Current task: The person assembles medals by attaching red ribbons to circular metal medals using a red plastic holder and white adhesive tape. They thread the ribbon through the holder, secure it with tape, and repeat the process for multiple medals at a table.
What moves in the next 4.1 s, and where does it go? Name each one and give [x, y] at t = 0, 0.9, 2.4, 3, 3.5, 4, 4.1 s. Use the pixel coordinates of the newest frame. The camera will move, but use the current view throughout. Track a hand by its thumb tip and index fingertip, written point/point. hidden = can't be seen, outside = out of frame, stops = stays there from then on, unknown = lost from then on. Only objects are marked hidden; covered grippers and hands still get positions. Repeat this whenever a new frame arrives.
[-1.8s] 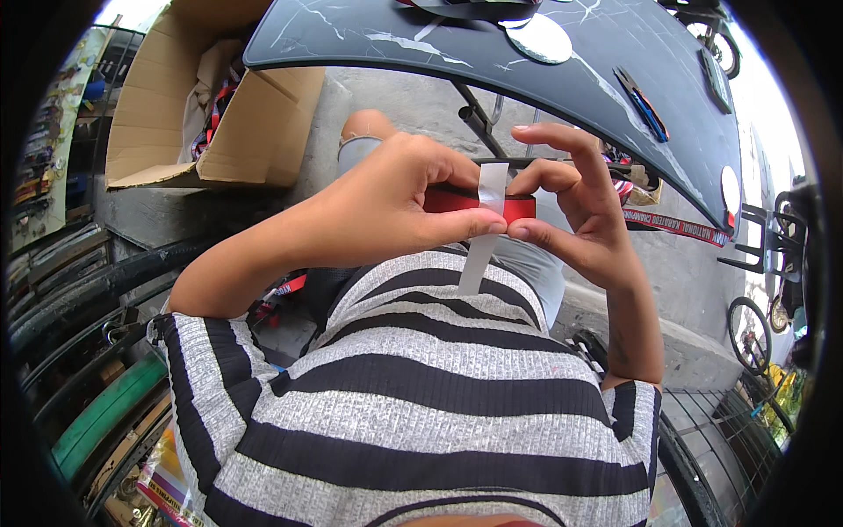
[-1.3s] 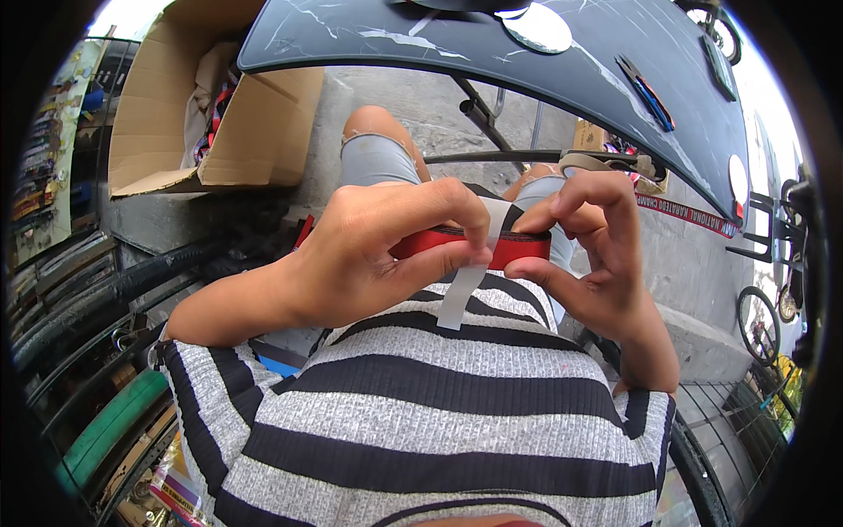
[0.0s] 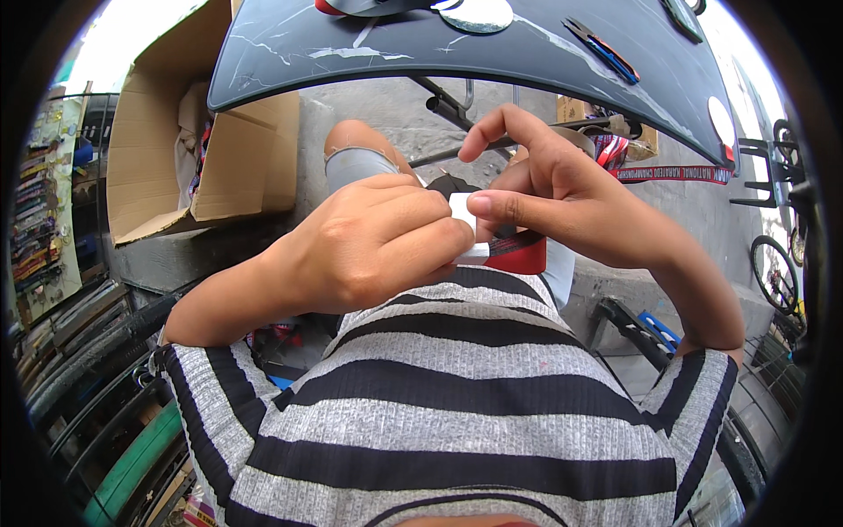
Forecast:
bunch of bronze medals with red and black ribbons: [511, 250] [463, 248] [491, 213] [513, 211] [503, 185] [496, 184] [499, 192]
strip of white tape: [465, 219] [490, 212] [529, 205] [544, 193] [547, 151] [509, 172] [511, 179]
left hand: [440, 265]/[456, 234] [465, 268]/[445, 146] [533, 227]/[534, 232] [525, 179]/[543, 215] [477, 75]/[530, 165] [428, 113]/[492, 182] [448, 133]/[489, 189]
right hand: [480, 207]/[472, 159] [505, 207]/[541, 92] [546, 226]/[552, 204] [560, 229]/[552, 213] [535, 184]/[546, 160] [508, 224]/[515, 200] [530, 227]/[546, 197]

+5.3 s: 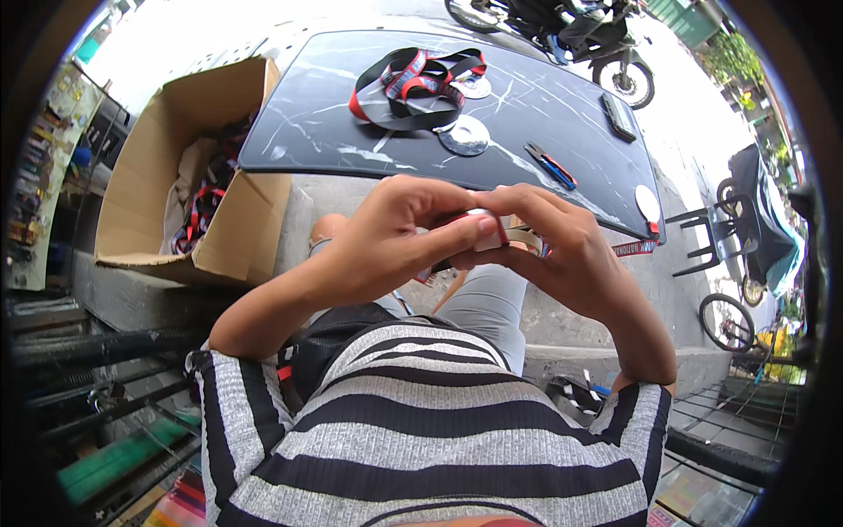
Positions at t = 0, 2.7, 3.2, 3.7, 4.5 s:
bunch of bronze medals with red and black ribbons: [461, 231] [622, 385] [634, 352] [588, 232] [490, 224]
strip of white tape: [486, 231] [531, 304] hidden hidden hidden
left hand: [488, 223]/[496, 229] [511, 362]/[546, 319] [507, 382]/[563, 313] [494, 365]/[518, 346] [489, 330]/[486, 312]

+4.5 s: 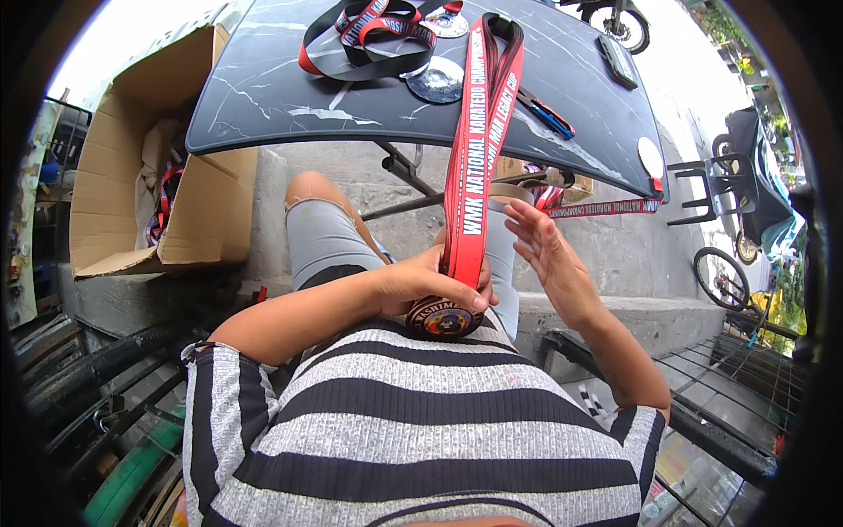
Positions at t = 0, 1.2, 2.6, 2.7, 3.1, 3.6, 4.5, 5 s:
bunch of bronze medals with red and black ribbons: [474, 184] [474, 157] [474, 145] [474, 145] [470, 143] [471, 142] [472, 156] [474, 157]
left hand: [476, 309]/[473, 286] [426, 254]/[473, 236] [434, 243]/[447, 261] [435, 241]/[446, 261] [436, 240]/[449, 256] [443, 240]/[454, 251] [458, 249]/[473, 262] [445, 247]/[468, 254]
right hand: [549, 210]/[512, 204] [489, 266]/[416, 249] [579, 221]/[550, 203] [723, 211]/[724, 192] [777, 268]/[783, 311] [713, 223]/[697, 207] [463, 232]/[429, 227] [483, 250]/[421, 239]

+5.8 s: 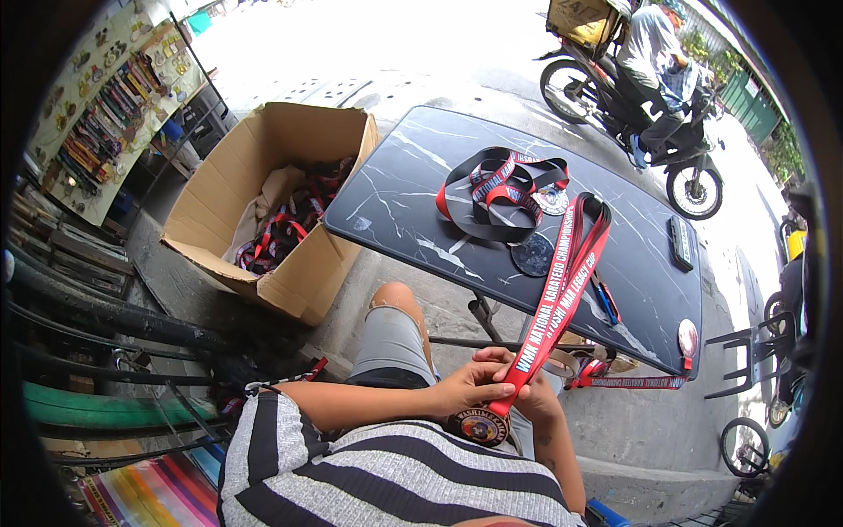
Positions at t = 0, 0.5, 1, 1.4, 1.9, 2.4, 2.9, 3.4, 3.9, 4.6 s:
bunch of bronze medals with red and black ribbons: [543, 323] [538, 327] [532, 332] [529, 335] [526, 336] [532, 325] [531, 322] [529, 324] [527, 322] [522, 326]
left hand: [508, 388]/[520, 381] [502, 381]/[514, 377] [498, 383]/[507, 381] [494, 377]/[506, 378] [494, 372]/[505, 377] [492, 368]/[503, 375] [493, 364]/[506, 370] [484, 361]/[496, 370] stops
right hand: [524, 393]/[489, 364] [508, 400]/[490, 381] [506, 388]/[485, 377] [530, 385]/[517, 372] [544, 394]/[536, 382] [521, 342]/[520, 327] [508, 336]/[508, 326] [491, 324]/[488, 317] [476, 328]/[472, 320] [550, 410]/[554, 408]

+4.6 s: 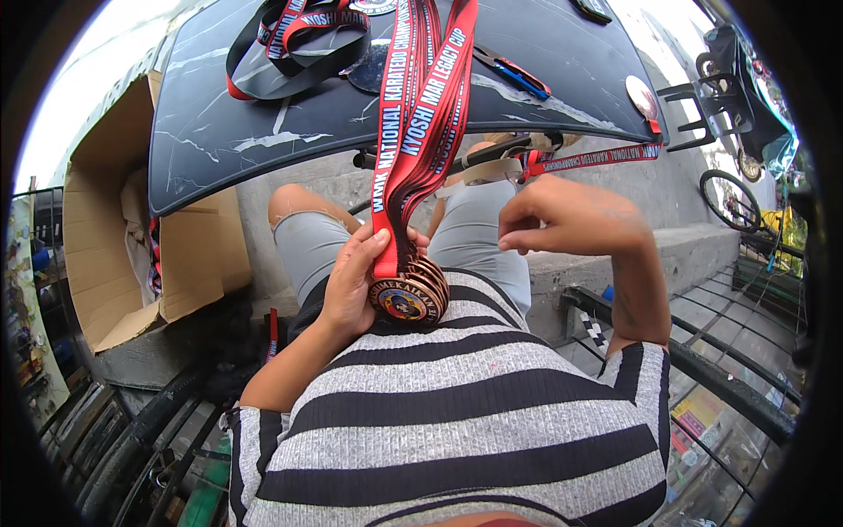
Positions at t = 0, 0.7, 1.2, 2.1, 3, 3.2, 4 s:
bunch of bronze medals with red and black ribbons: [411, 158] [412, 174] [411, 179] [413, 179] [413, 180] [414, 180] [420, 169]
blue and red thread snips: [514, 74] [567, 201] [493, 214] [484, 198] [482, 200] [476, 210] [474, 236]
strip of white tape: hidden hidden hidden hidden hidden [447, 209] [444, 235]
left hand: [383, 230]/[408, 227] [393, 229]/[419, 225] [393, 231]/[421, 230] [393, 230]/[419, 227] [395, 230]/[420, 223] [395, 231]/[420, 228] [404, 229]/[425, 226]
right hand: [507, 238]/[512, 231] [568, 221]/[569, 203] [489, 220]/[496, 207] [478, 202]/[484, 192] [478, 203]/[477, 196] [476, 212]/[465, 214] [485, 244]/[462, 241]

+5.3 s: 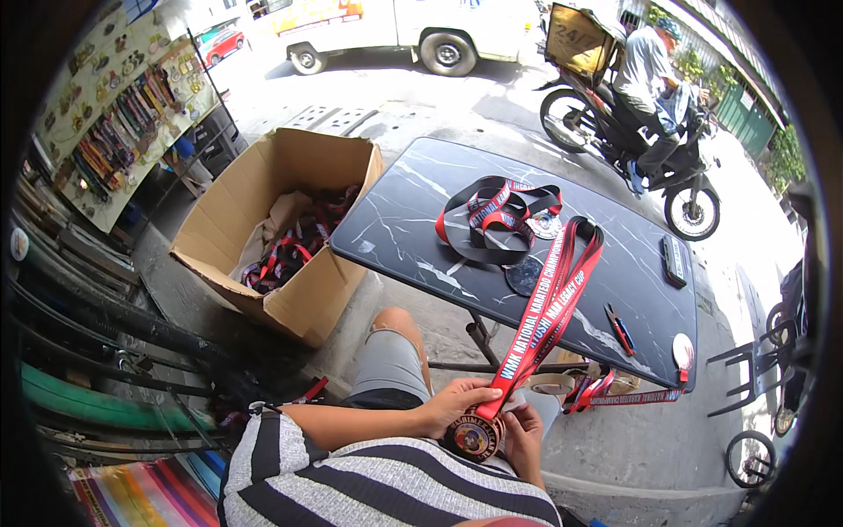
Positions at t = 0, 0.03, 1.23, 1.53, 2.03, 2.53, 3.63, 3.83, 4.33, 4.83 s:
bunch of bronze medals with red and black ribbons: [531, 343] [527, 341] [526, 355] [525, 356] [524, 359] [526, 360] [527, 362] [527, 363] [531, 365] [536, 364]
strip of white tape: [515, 401] [514, 400] [533, 407] [501, 392] [497, 402] [500, 404] [503, 397] [502, 396] [510, 403] [513, 403]
left hand: [495, 392]/[508, 392] [496, 392]/[509, 391] [501, 400]/[513, 401] [499, 409]/[509, 404] [504, 403]/[513, 402] [505, 412]/[515, 405] [506, 401]/[513, 406] [505, 398]/[515, 405] [508, 398]/[513, 412] [510, 402]/[512, 404]
right hand: [504, 418]/[512, 408] [505, 417]/[512, 408] [532, 407]/[524, 393] [518, 399]/[527, 371] [513, 405]/[530, 373] [515, 405]/[538, 374] [518, 400]/[540, 373] [515, 403]/[541, 372] [525, 404]/[519, 391] [527, 395]/[522, 383]

